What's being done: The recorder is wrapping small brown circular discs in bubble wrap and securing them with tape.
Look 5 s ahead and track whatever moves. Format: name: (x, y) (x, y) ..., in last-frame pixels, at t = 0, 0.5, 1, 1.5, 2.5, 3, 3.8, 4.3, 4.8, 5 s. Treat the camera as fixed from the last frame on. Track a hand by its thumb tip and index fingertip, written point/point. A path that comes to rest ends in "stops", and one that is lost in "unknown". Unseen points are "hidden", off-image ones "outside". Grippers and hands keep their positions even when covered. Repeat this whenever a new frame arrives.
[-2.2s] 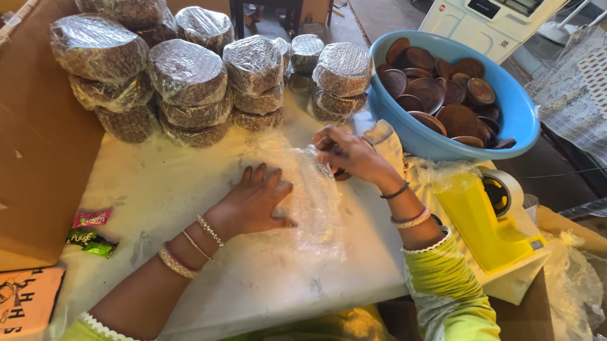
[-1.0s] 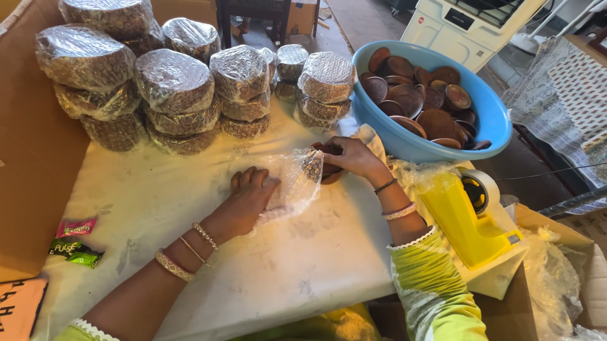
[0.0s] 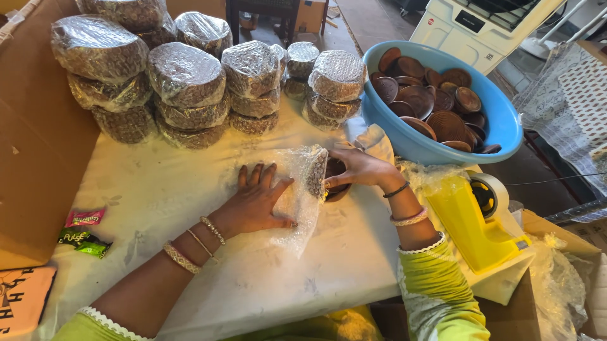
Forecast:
stack of brown wooden discs: (331, 179) (348, 156) (277, 164) (266, 177) (277, 187) stops
clear bubble wrap sheet: (296, 194) (293, 199) (278, 199) (278, 196) (274, 188) (279, 194) (283, 204) (284, 199) (285, 207) (286, 208)
left hand: (293, 228)/(290, 180) (293, 227)/(286, 178) (260, 175)/(261, 150) (256, 155)/(262, 151) (250, 160)/(248, 134) (262, 145)/(257, 139) (275, 183)/(284, 171) (287, 172)/(282, 155) (272, 168)/(278, 161) (274, 168)/(280, 160)
right hand: (326, 186)/(323, 159) (339, 176)/(337, 136) (273, 184)/(278, 147) (276, 185)/(259, 170) (307, 163)/(312, 141) (312, 161)/(312, 141) (297, 158)/(299, 153) (294, 164)/(296, 156) (295, 159)/(299, 157) (297, 156)/(301, 154)

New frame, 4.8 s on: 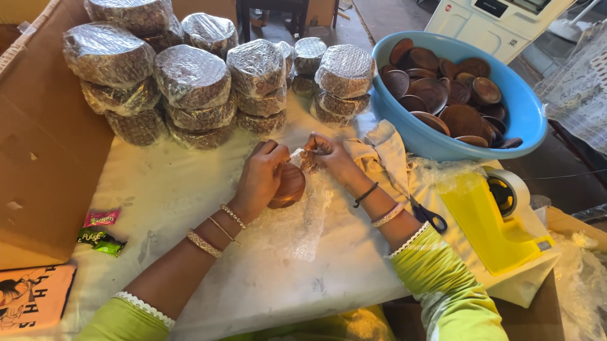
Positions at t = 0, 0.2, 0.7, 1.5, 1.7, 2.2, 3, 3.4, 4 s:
clear bubble wrap sheet: (294, 204) (295, 204) (292, 203) (294, 195) (292, 198) (291, 188) (293, 198) (298, 194) (296, 186)
left hand: (279, 165)/(286, 157) (282, 165)/(287, 157) (278, 181)/(281, 159) (286, 205)/(293, 181) (289, 205)/(285, 186) (289, 203)/(286, 169) (285, 153)/(291, 138) (300, 149)/(297, 144) (299, 150)/(294, 148)
right hand: (304, 155)/(307, 153) (306, 152)/(310, 150) (316, 166)/(308, 155) (309, 149)/(309, 141) (292, 152)/(291, 141) (295, 160)/(297, 147) (313, 146)/(316, 147) (311, 155)/(313, 152) (306, 153)/(308, 146)

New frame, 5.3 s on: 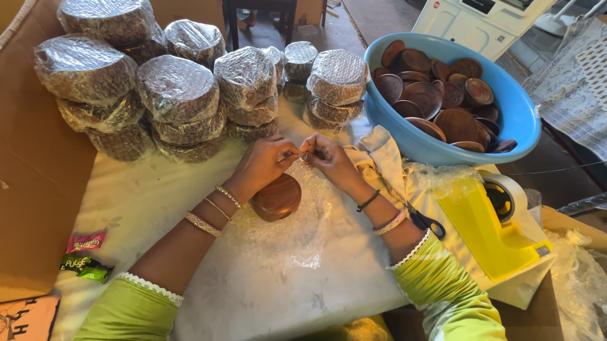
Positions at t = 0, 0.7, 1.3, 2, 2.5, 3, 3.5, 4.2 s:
clear bubble wrap sheet: (289, 213) (288, 204) (287, 217) (288, 200) (289, 203) (289, 215) stops
left hand: (295, 158)/(294, 151) (271, 134)/(269, 128) (292, 160)/(294, 155) (291, 156)/(291, 150) (292, 156)/(291, 155) (298, 161)/(296, 152) stops
right hand: (304, 156)/(304, 151) (302, 175)/(306, 163) (303, 164)/(309, 152) (306, 165)/(314, 152) (310, 165)/(316, 157) (304, 160)/(302, 159) (306, 160)/(304, 159) (303, 162)/(300, 161)

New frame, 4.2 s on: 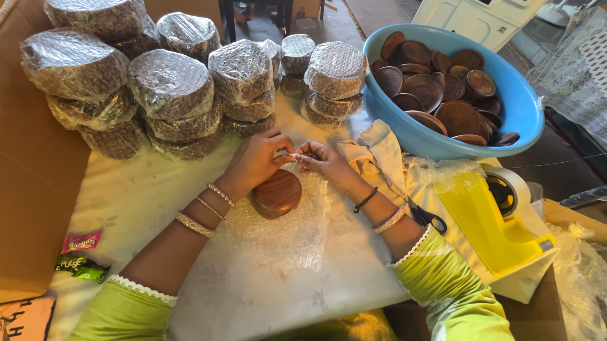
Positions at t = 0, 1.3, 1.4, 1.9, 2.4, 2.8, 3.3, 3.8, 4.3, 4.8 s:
clear bubble wrap sheet: (286, 214) (286, 213) (286, 214) (287, 201) (286, 213) (287, 211) (287, 200) (287, 212) (287, 200) (289, 205)
left hand: (292, 159)/(289, 149) (289, 158)/(287, 156) (289, 159)/(287, 154) (291, 157)/(285, 154) (292, 160)/(285, 152) (292, 159)/(290, 150) (292, 159)/(289, 147) (289, 151)/(292, 143) (286, 160)/(299, 154) (287, 144)/(289, 136)
right hand: (299, 158)/(296, 157) (298, 156)/(298, 157) (298, 157)/(297, 158) (299, 156)/(297, 158) (299, 158)/(296, 159) (303, 153)/(298, 154) (300, 157)/(298, 157) (304, 152)/(299, 155) (302, 159)/(297, 157) (312, 155)/(306, 152)

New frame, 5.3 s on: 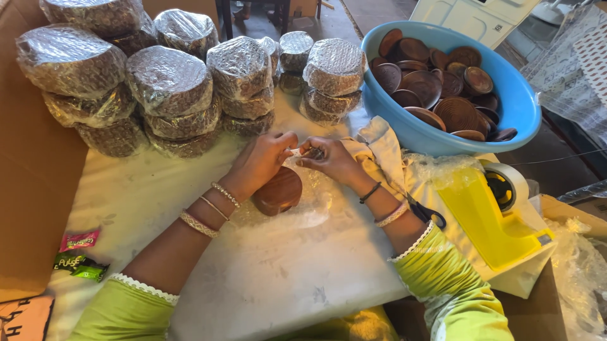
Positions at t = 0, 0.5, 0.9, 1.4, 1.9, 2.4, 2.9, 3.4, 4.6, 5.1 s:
left hand: (292, 154)/(292, 144) (291, 151)/(287, 150) (291, 156)/(289, 144) (291, 158)/(289, 148) (292, 157)/(288, 153) (294, 159)/(290, 158) (293, 165)/(289, 159) (291, 157)/(289, 149) (287, 153)/(285, 143) (287, 143)/(284, 138)
right hand: (298, 162)/(300, 153) (301, 153)/(300, 156) (297, 157)/(298, 148) (304, 148)/(302, 149) (300, 155)/(298, 145) (300, 159)/(301, 150) (301, 155)/(304, 153) (298, 158)/(302, 155) (295, 165)/(305, 162) (297, 159)/(302, 152)

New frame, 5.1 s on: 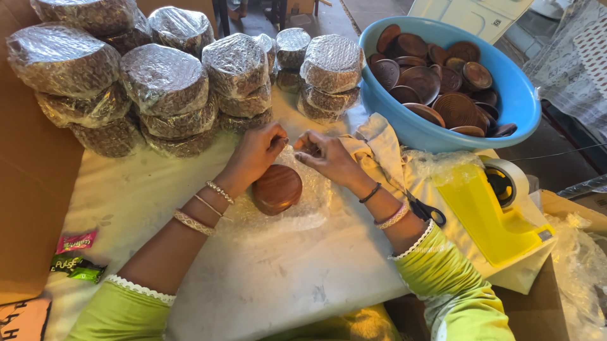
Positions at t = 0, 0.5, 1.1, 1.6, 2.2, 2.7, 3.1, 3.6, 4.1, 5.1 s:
blue-handled scissors: (416, 202) (416, 202) (416, 202) (416, 202) (409, 205) (412, 205) (377, 195) (326, 182) (327, 181) (372, 187)
cream cloth rag: (376, 145) (376, 145) (376, 145) (376, 145) (376, 145) (376, 145) (364, 151) (359, 149) stops
left hand: (285, 142)/(282, 137) (290, 157)/(289, 139) (292, 158)/(289, 137) (295, 156)/(295, 146) (296, 154)/(290, 151) (291, 153)/(290, 147) (293, 153)/(293, 148) (293, 153)/(293, 149) (293, 153)/(294, 148) (287, 146)/(289, 147)
right hand: (296, 158)/(301, 151) (301, 147)/(303, 143) (300, 149)/(302, 144) (308, 142)/(306, 141) (418, 208)/(420, 207) (417, 227)/(416, 202) (374, 215)/(370, 183) (343, 205)/(332, 175) (345, 205)/(331, 174) (383, 200)/(384, 186)

